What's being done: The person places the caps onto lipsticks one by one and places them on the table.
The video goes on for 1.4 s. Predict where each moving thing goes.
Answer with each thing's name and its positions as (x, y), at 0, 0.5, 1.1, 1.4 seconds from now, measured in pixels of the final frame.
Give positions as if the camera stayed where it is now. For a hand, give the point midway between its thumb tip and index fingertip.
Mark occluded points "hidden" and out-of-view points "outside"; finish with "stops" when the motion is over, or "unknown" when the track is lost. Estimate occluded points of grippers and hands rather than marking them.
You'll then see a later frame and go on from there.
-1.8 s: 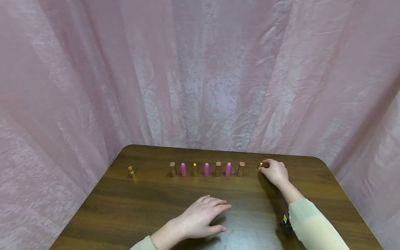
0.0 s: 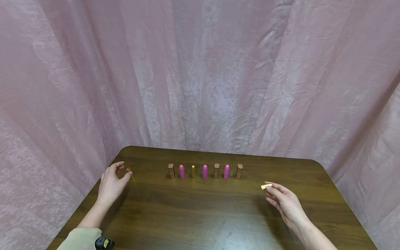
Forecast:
left hand: (126, 167) (127, 173) (129, 173) (136, 173)

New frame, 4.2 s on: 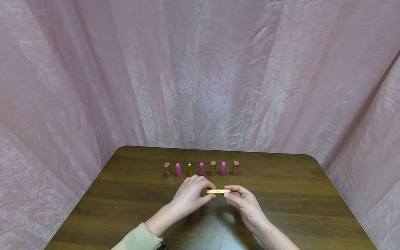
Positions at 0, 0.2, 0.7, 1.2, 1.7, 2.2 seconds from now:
gold lipstick cap: (224, 191) (224, 192) (223, 193) (204, 188) (159, 169) (157, 167)
gold lipstick tube: (214, 192) (214, 192) (213, 193) (197, 190) (158, 173) (158, 172)
left hand: (213, 193) (213, 193) (212, 195) (196, 191) (158, 173) (156, 171)
right hand: (222, 190) (222, 191) (220, 192) (221, 190) (250, 185) (258, 188)

